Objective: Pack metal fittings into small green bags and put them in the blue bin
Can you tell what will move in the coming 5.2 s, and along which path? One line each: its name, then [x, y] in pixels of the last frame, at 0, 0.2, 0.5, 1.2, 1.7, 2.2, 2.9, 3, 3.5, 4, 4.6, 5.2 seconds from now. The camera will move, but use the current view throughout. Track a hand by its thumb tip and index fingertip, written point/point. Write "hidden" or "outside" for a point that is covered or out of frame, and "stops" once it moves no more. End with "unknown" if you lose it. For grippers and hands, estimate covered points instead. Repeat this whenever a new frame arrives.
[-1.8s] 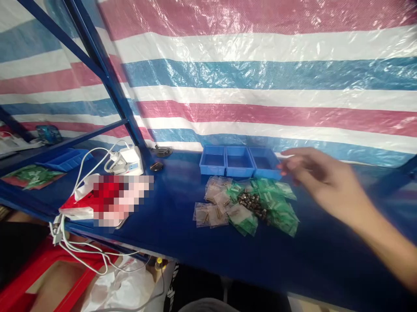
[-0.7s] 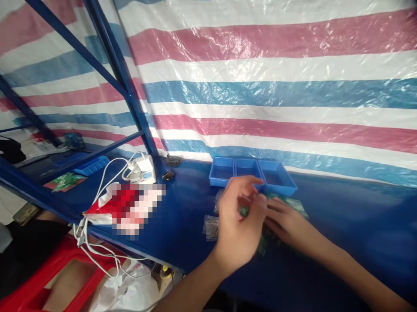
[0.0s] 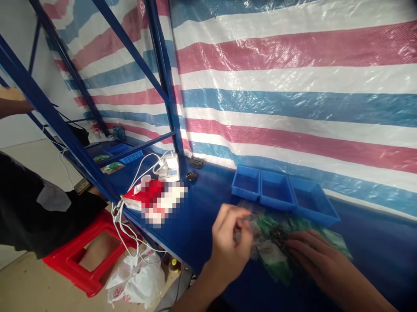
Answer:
small metal fitting: hidden hidden hidden hidden [292, 219] [287, 218] [289, 221] [288, 218] [289, 220] [287, 218] [289, 219] [253, 183]
left hand: [246, 222]/[253, 216] [321, 216]/[336, 206] [371, 196]/[378, 206] [264, 208]/[269, 206] [290, 221]/[281, 214] [286, 224]/[278, 222] [289, 228]/[284, 223] [288, 226]/[285, 221] [282, 222]/[294, 220] [285, 222]/[286, 220] [285, 222]/[291, 219] [252, 185]/[252, 183]

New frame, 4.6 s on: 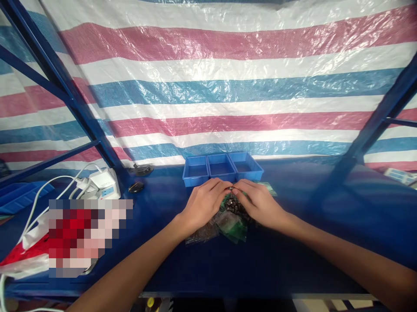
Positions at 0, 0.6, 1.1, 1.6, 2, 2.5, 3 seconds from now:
small metal fitting: [231, 187] [200, 170] [207, 171] hidden hidden hidden hidden
left hand: [229, 191]/[233, 186] [199, 172]/[199, 171] [207, 172]/[209, 171] [213, 175]/[214, 172] [211, 176]/[215, 176] stops
right hand: [234, 189]/[233, 196] [232, 206]/[230, 210] unknown

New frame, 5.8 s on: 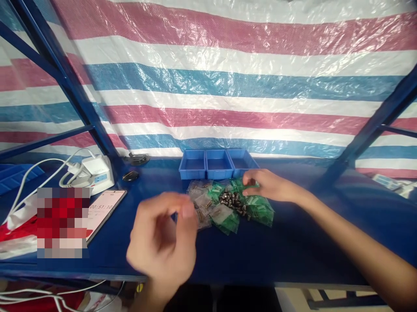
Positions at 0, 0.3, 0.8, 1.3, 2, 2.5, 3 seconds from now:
small green bag: [238, 185] [239, 185] [237, 180] [233, 186] [232, 172] [227, 173] [233, 173]
right hand: [243, 191]/[248, 190] [243, 186]/[250, 183] [237, 171]/[240, 174] [233, 175]/[232, 177] [235, 176]/[231, 166] [232, 180]/[230, 173] [234, 177]/[236, 187]

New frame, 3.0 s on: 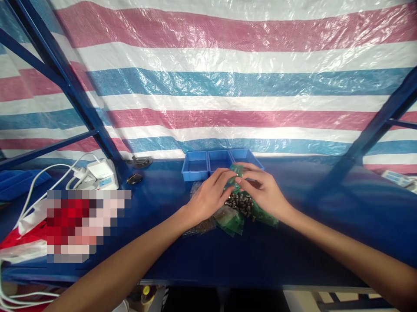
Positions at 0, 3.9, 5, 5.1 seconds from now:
left hand: [233, 188]/[239, 176] [206, 167]/[210, 165] [212, 170]/[218, 166] [213, 170]/[219, 167]

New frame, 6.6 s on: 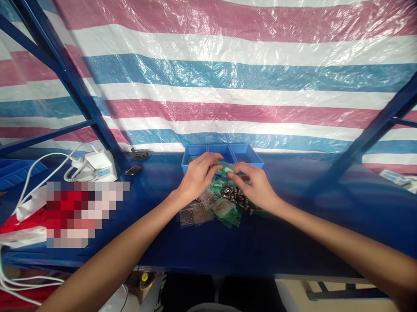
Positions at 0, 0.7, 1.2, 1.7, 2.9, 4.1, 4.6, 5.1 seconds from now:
small green bag: [225, 170] [227, 165] [229, 167] [230, 171] [196, 159] stops
left hand: [219, 165]/[223, 160] [219, 170]/[228, 158] [219, 170]/[227, 165] [228, 181]/[233, 167] [193, 158]/[194, 155] unknown
right hand: [229, 173]/[234, 180] [230, 172]/[228, 174] [232, 173]/[230, 163] [230, 172]/[225, 177] [238, 170]/[231, 162] [237, 171]/[231, 164] [239, 167]/[234, 160] [253, 170]/[244, 172]

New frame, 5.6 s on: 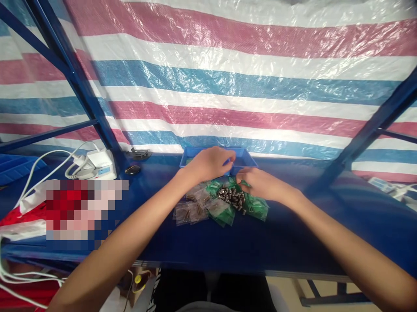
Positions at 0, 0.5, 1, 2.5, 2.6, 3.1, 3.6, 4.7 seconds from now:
small green bag: [242, 183] [231, 170] [226, 174] [225, 168] [226, 166] [195, 157] hidden [192, 160]
small green bag: hidden hidden hidden hidden hidden [240, 183] [240, 183] [234, 169]
left hand: [231, 162]/[231, 167] [224, 179]/[226, 170] [218, 173]/[221, 171] [223, 175]/[224, 162] [221, 171]/[223, 162] [193, 152]/[194, 148] [201, 159]/[207, 158] [221, 176]/[226, 168]
right hand: [244, 185]/[241, 189] [240, 167]/[238, 169] [232, 167]/[227, 170] [232, 169]/[226, 162] [232, 169]/[227, 160] [237, 168]/[233, 167] [246, 183]/[245, 182] [244, 162]/[238, 162]

